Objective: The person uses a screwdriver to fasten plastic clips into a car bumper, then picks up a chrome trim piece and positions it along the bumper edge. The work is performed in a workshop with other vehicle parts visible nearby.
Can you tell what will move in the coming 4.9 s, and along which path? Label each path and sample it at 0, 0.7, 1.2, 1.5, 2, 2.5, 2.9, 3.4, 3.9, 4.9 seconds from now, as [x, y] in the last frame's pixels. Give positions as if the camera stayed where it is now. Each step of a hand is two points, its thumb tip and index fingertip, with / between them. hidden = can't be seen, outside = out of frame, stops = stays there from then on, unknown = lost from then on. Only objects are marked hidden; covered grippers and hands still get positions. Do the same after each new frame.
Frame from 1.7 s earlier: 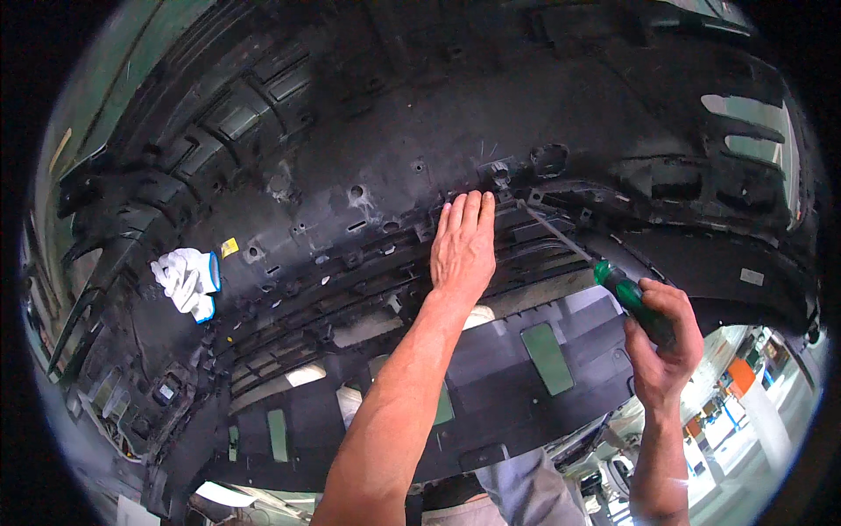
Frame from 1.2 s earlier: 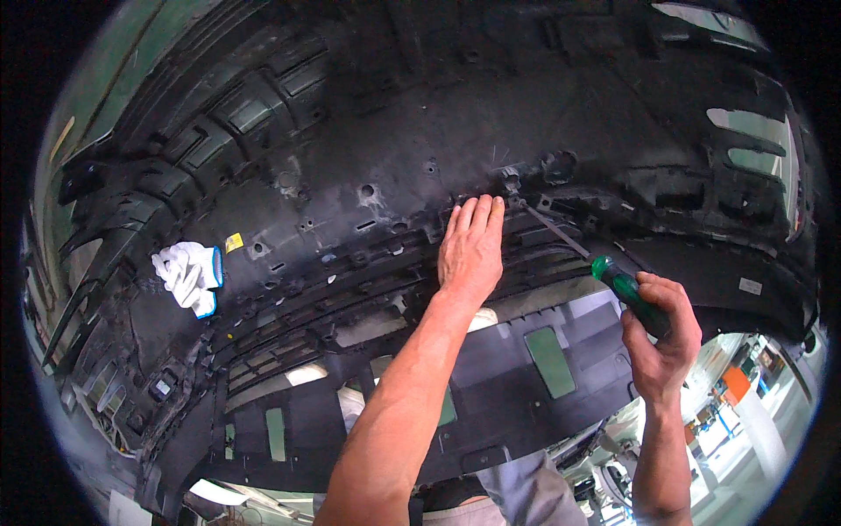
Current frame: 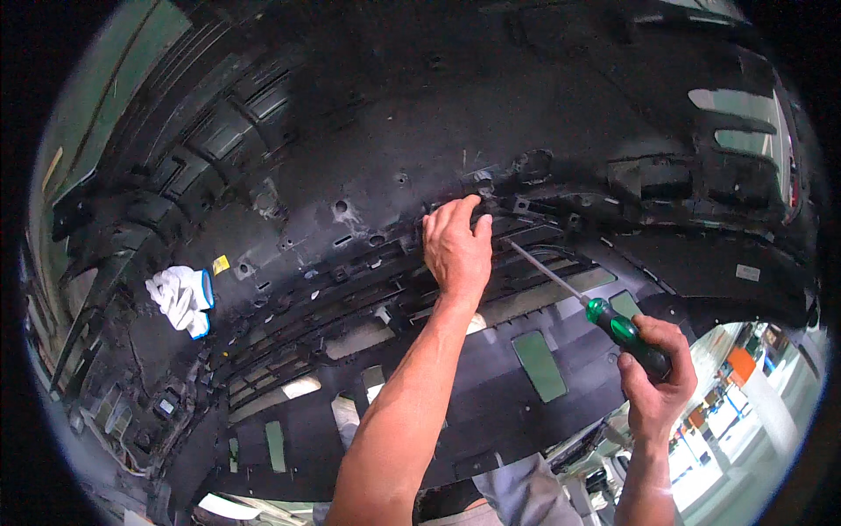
green-handled screwdriver: [595, 309] [607, 328] [580, 264] [569, 255] [501, 231] [517, 238] [538, 240] [528, 242] [534, 226] [531, 232]
small dark screw: [506, 239] [535, 256] [495, 204] [493, 207] [493, 208] [482, 210] [485, 211] [471, 215] [453, 220] [454, 223]
left hand: [486, 219]/[474, 199] [481, 216]/[475, 203] [486, 214]/[481, 203] [487, 212]/[482, 203] [491, 213]/[487, 203] [479, 223]/[484, 198] [482, 232]/[493, 202] [479, 233]/[481, 200] [479, 241]/[489, 211] [486, 240]/[493, 209]
right hand: [627, 363]/[643, 337] [632, 376]/[650, 352] [614, 315]/[630, 287] [606, 303]/[616, 272] [544, 293]/[516, 259] [560, 274]/[563, 259] [585, 280]/[570, 244] [590, 291]/[563, 264] [575, 243]/[570, 212] [554, 250]/[565, 212]

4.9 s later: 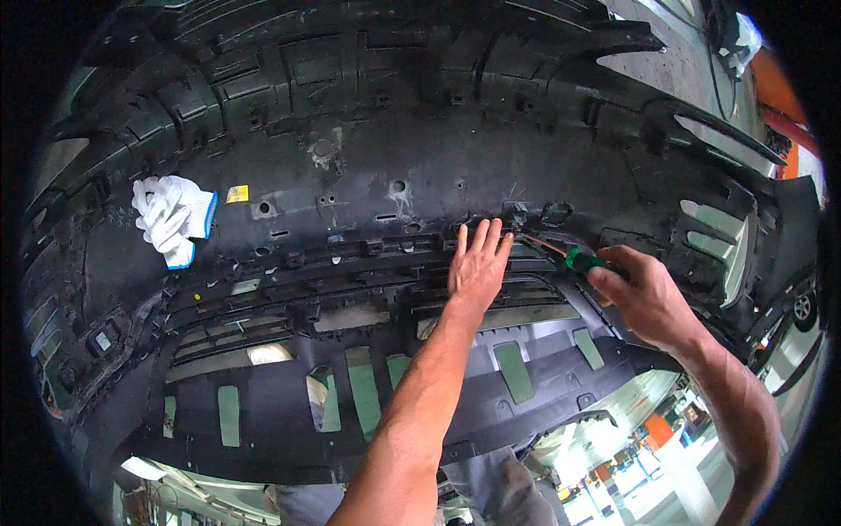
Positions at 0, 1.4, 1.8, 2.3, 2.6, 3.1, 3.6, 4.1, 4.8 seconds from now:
green-handled screwdriver: [574, 258] [572, 268] [568, 278] [568, 281] [569, 278] [570, 275] [569, 275] [570, 278] [563, 282]
right hand: [594, 273]/[598, 251] [586, 290]/[593, 263] [587, 321]/[584, 285] [592, 326]/[582, 296] [583, 304]/[589, 273] [586, 301]/[589, 278] [584, 304]/[588, 279] [582, 301]/[583, 284] [586, 330]/[582, 294]

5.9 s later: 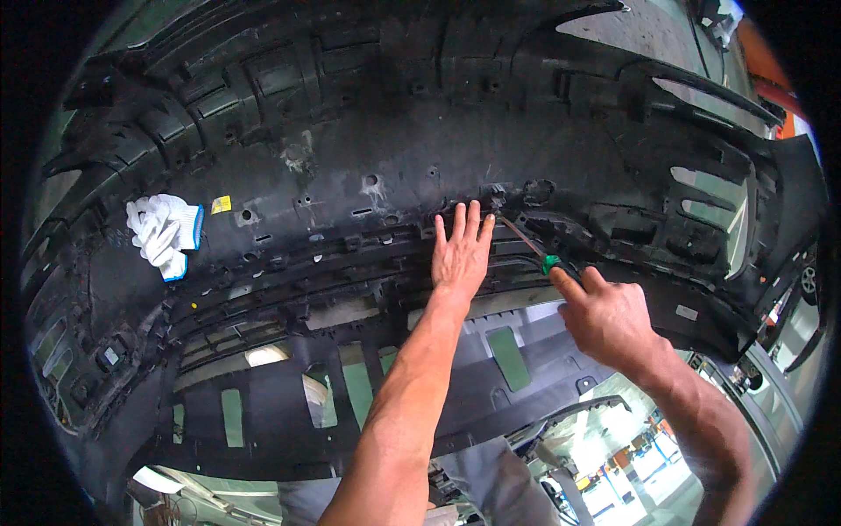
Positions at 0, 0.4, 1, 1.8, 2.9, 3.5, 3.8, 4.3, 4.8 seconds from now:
right hand: [569, 312]/[562, 275] [565, 310]/[562, 263] [574, 305]/[565, 264] [557, 308]/[559, 267] [545, 289]/[557, 260] [549, 311]/[553, 273] [550, 289]/[558, 266] [576, 298]/[561, 265] [564, 294]/[563, 262]

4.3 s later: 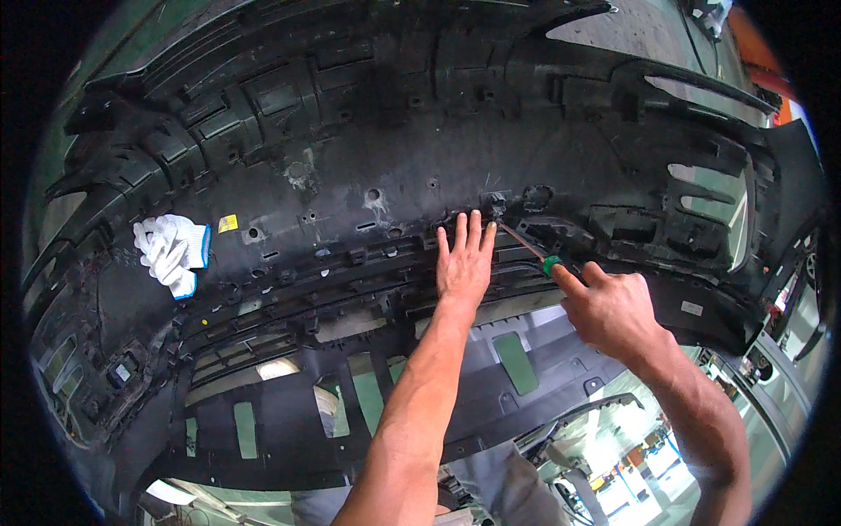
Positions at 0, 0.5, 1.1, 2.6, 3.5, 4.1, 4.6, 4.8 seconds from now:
green-handled screwdriver: [551, 266] [549, 265] [552, 266] [471, 384] [378, 403] [296, 514] outside outside
left hand: [480, 252]/[491, 222] [483, 250]/[490, 223] [479, 252]/[489, 223] [459, 321]/[466, 299] [296, 397]/[297, 396] outside outside outside
right hand: [578, 301]/[562, 270] [566, 298]/[564, 267] [571, 297]/[567, 262] [478, 425]/[463, 402] [381, 441]/[383, 425] outside/[285, 524] outside outside

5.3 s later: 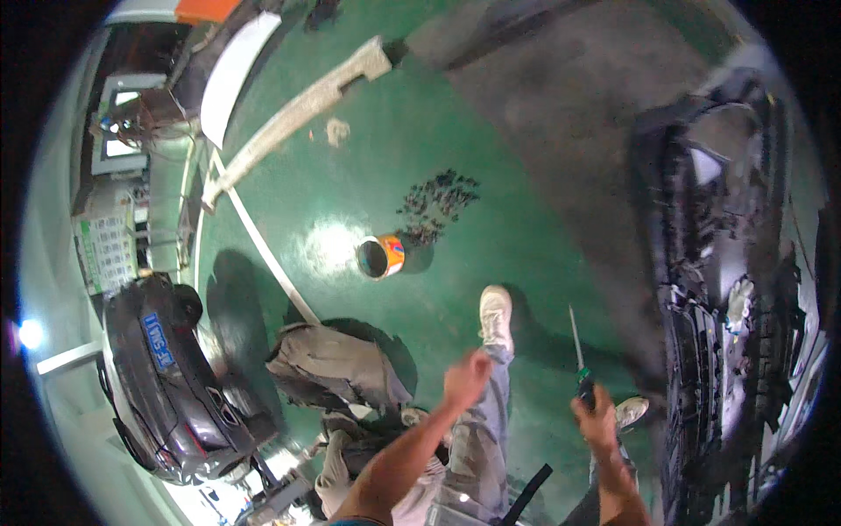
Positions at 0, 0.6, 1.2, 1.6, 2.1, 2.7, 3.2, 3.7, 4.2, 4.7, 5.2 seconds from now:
green-handled screwdriver: [583, 372] [582, 305] [587, 309] [588, 308] [589, 309] [589, 311] [585, 313] [603, 419] [676, 486] [704, 499] [727, 471]
small dark screw: hidden hidden hidden hidden hidden hidden [442, 264] [562, 326] [704, 424] [735, 437] [734, 414]
left hand: [489, 364]/[482, 361] [428, 263]/[427, 260] [436, 244]/[434, 238] [437, 243]/[432, 236] [436, 241]/[434, 236] [429, 238]/[429, 234] [432, 264]/[438, 260] [549, 330]/[559, 316] [704, 424]/[705, 416] [734, 431]/[734, 426] [718, 400]/[716, 403]
right hand: [576, 405]/[584, 389] [583, 314]/[586, 303] [588, 320]/[591, 307] [591, 320]/[593, 308] [593, 322]/[596, 309] [592, 322]/[594, 311] [583, 323]/[588, 311] [606, 455]/[618, 425] [670, 512]/[682, 491] [693, 524]/[707, 504] [719, 497]/[723, 492]

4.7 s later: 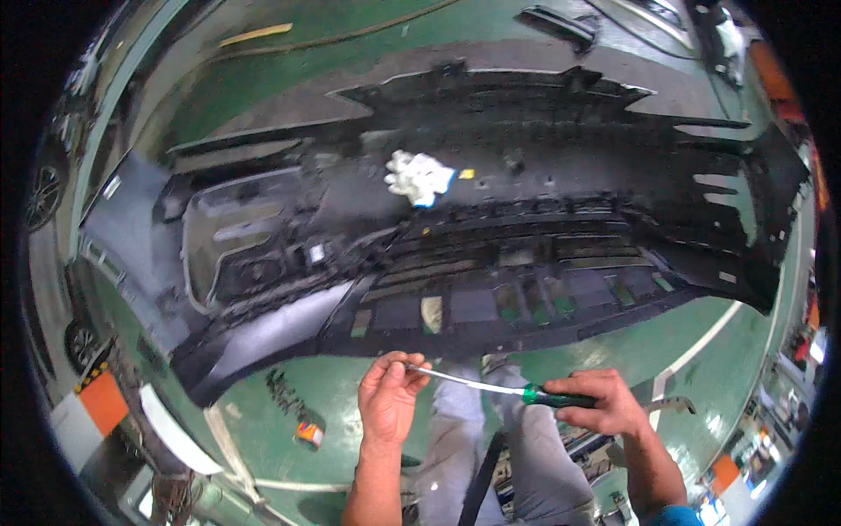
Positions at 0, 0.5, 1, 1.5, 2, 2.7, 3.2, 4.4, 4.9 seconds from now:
green-handled screwdriver: [530, 393] [549, 316] [566, 244] [563, 219] [560, 199] [551, 189] [541, 195] [536, 200] [541, 195]
small dark screw: [406, 367] [470, 281] [529, 222] [527, 208] [523, 208] [519, 205] hidden hidden hidden
left hand: [395, 367]/[401, 355] [458, 284]/[466, 283] [520, 228]/[523, 230] [532, 216]/[520, 218] [535, 208]/[534, 210] [532, 205]/[537, 209] [538, 202]/[545, 200] [530, 338]/[524, 334] [533, 339]/[528, 335]
right hand: [562, 419]/[553, 386] [580, 347]/[593, 324] [585, 271]/[586, 253] [583, 240]/[582, 224] [583, 208]/[580, 193] [571, 191]/[566, 180] [554, 200]/[553, 189] [556, 210]/[553, 205] [563, 198]/[551, 186]

